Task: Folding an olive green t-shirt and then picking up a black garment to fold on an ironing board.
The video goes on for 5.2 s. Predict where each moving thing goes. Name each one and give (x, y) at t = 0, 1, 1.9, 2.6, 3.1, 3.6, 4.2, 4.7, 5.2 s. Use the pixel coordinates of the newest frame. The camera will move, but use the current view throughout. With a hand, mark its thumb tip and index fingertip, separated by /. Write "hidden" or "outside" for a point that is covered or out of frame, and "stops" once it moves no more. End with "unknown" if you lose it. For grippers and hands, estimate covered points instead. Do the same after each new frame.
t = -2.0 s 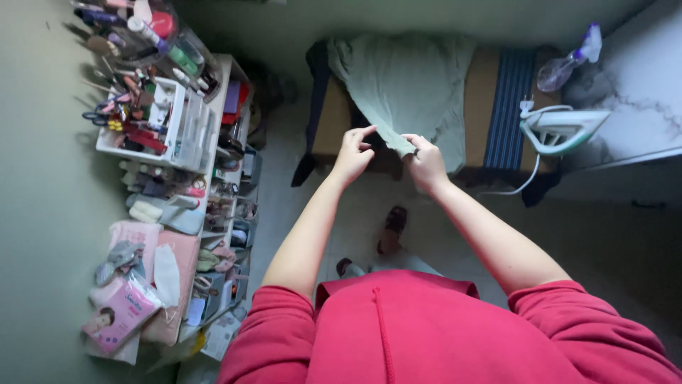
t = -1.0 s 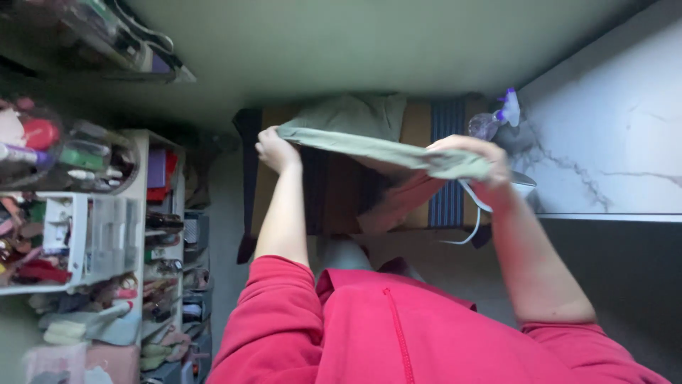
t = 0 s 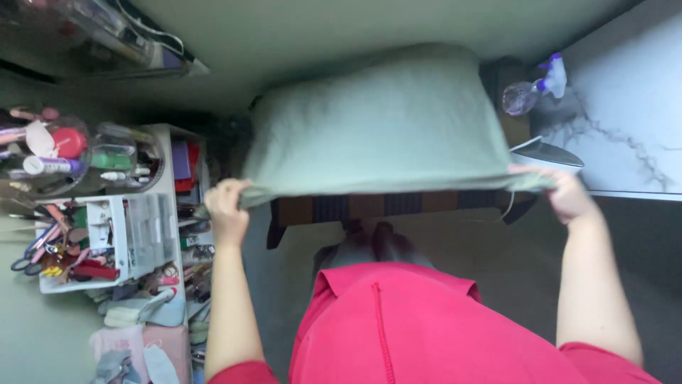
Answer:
olive green t-shirt: (378, 130) (377, 166) (372, 174) (382, 150) (399, 136) (404, 153) (392, 150) (383, 141) (370, 139)
left hand: (236, 207)/(250, 184) (269, 166)/(262, 158) (262, 180)/(261, 184) (209, 157)/(211, 158) (168, 155)/(150, 139) (162, 165)/(161, 151) (161, 150)/(157, 136) (157, 128)/(159, 116) (124, 97)/(133, 85)
right hand: (534, 183)/(514, 168) (477, 178)/(497, 165) (478, 193)/(478, 195) (567, 161)/(569, 158) unknown

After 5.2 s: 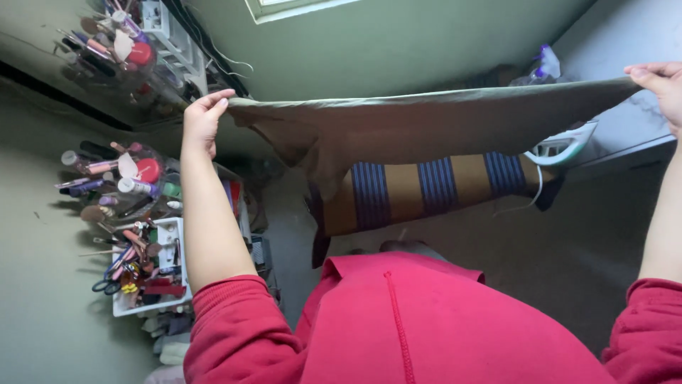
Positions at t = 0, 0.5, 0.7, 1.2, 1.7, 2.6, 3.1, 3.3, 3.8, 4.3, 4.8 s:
olive green t-shirt: (416, 128) (425, 136) (429, 139) (420, 125) (402, 65) (413, 167) (413, 171) (414, 171) (416, 178) (409, 174) (412, 188)
left hand: (224, 104)/(230, 94) (260, 122)/(261, 104) (263, 130)/(263, 115) (269, 108)/(267, 102) (239, 92)/(239, 86) (315, 242)/(313, 243) (318, 243)/(312, 244) (312, 219)/(309, 219) (322, 152)/(304, 146) (318, 137)/(307, 137) (324, 184)/(316, 183)
right hand: (639, 70)/(634, 68) (620, 94)/(617, 92) (602, 94)/(598, 101) (581, 77)/(582, 68) (595, 42)/(585, 34) (533, 190)/(535, 190) (506, 186)/(516, 190) (477, 173)/(487, 161) (478, 117)/(469, 104) (483, 116)/(480, 110) (486, 159)/(485, 154)

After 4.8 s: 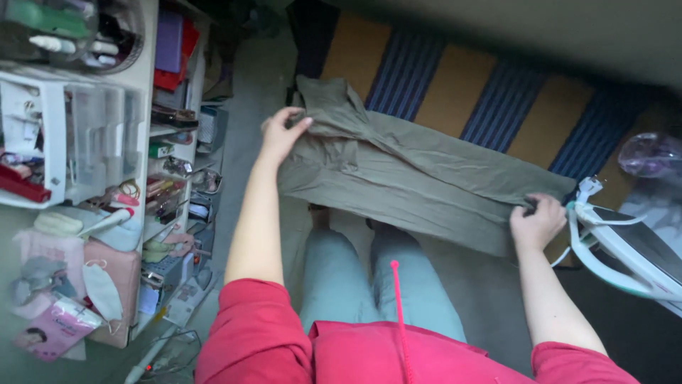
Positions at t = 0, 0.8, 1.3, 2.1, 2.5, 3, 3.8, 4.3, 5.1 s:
olive green t-shirt: (418, 176) (405, 180) (399, 177) (410, 171) (405, 176) (410, 177) (420, 181) (423, 181) (413, 186)
left hand: (308, 123)/(300, 112) (310, 123)/(285, 81) (298, 104)/(304, 73) (284, 160)/(285, 137) (278, 191)/(284, 180) (294, 204)/(307, 180) (300, 152)/(300, 148) (288, 117)/(287, 85) (279, 107)/(278, 99)
right hand: (525, 208)/(528, 200) (349, 111)/(337, 99) (356, 119)/(359, 112) (339, 197)/(343, 191) (341, 213)/(345, 209) (358, 198)/(354, 188) (367, 172)/(368, 163) (498, 214)/(506, 192) (545, 232)/(547, 221)

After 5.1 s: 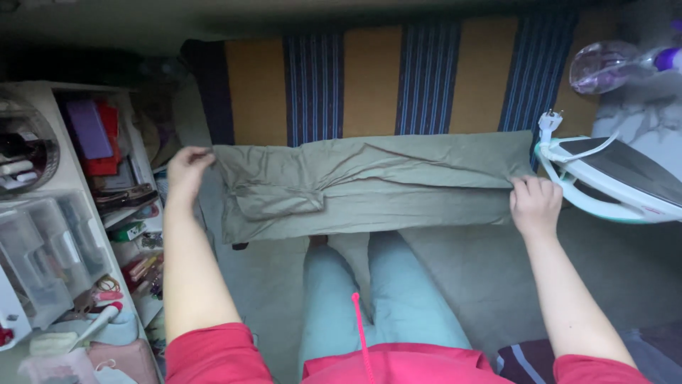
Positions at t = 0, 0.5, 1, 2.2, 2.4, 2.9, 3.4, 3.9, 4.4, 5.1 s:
olive green t-shirt: (375, 183) (370, 183) (370, 173) (363, 159) (352, 157) (339, 175) (342, 167) (351, 166) stops
left hand: (210, 159)/(207, 151) (218, 158)/(221, 141) (201, 147)/(203, 135) (229, 129)/(225, 117) (231, 128)/(227, 111) (214, 139)/(227, 119) (217, 124)/(224, 112) (217, 123)/(221, 108) (214, 125)/(213, 135) (267, 156)/(254, 133)
right hand: (517, 187)/(515, 176) (506, 160)/(506, 141) (514, 130)/(511, 125) (295, 186)/(273, 169) (283, 183)/(259, 171) (302, 150)/(284, 138) (313, 114)/(304, 99) (275, 217)/(257, 194) (288, 185)/(281, 152) (378, 157)/(391, 119)

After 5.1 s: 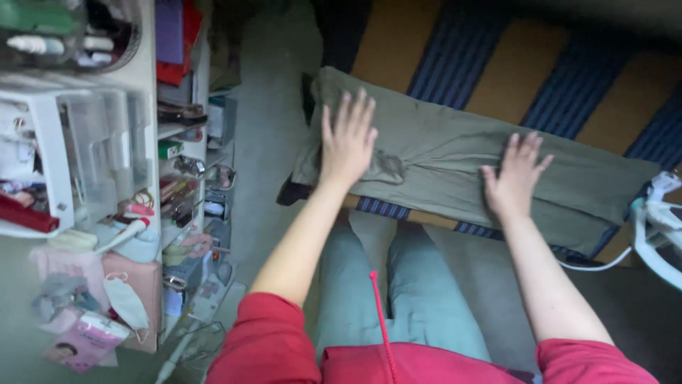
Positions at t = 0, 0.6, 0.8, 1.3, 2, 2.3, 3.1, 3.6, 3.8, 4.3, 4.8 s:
olive green t-shirt: (458, 165) (471, 169) (472, 169) (473, 170) (434, 161) (399, 150) (389, 148) (399, 154) (378, 151) (362, 149) (393, 167)
left hand: (375, 128)/(374, 100) (386, 156)/(370, 108) (395, 157)/(382, 118) (394, 155)/(384, 122) (318, 143)/(325, 133) (301, 142)/(326, 132) (336, 140)/(330, 123) (387, 137)/(396, 116) (453, 132)/(461, 122) (470, 137)/(439, 113) (460, 127)/(453, 116)
right hand: (479, 165)/(514, 132) (570, 181)/(607, 158) (586, 195)/(610, 180) (579, 203)/(588, 205) (489, 185)/(503, 159) (379, 168)/(389, 140) (426, 175)/(431, 154) (440, 191)/(468, 168) (435, 202)/(458, 190) (426, 222)/(428, 213) (432, 221)/(429, 212)

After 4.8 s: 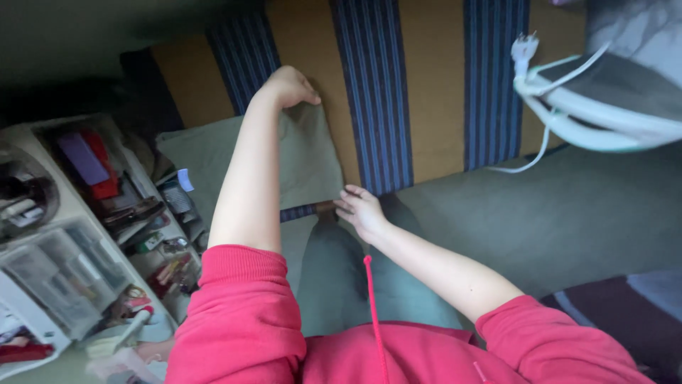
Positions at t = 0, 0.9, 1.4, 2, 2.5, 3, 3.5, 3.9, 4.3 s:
olive green t-shirt: (282, 169) (430, 64) (390, 97) (385, 102) (385, 98) (383, 110) (373, 112) (383, 107) (464, 202)
left hand: (317, 103)/(311, 96) outside (305, 164)/(301, 160) (313, 166)/(303, 165) (325, 127)/(311, 118) (358, 58)/(346, 22) (355, 48)/(343, 40) (343, 38)/(342, 36) (403, 147)/(407, 134)
right hand: (346, 195)/(346, 187) (542, 135)/(559, 127) (405, 201)/(406, 201) (399, 197)/(406, 194) (415, 158)/(429, 155) (428, 87)/(446, 63) (436, 72)/(446, 66) (457, 82)/(469, 75) (523, 243)/(541, 243)

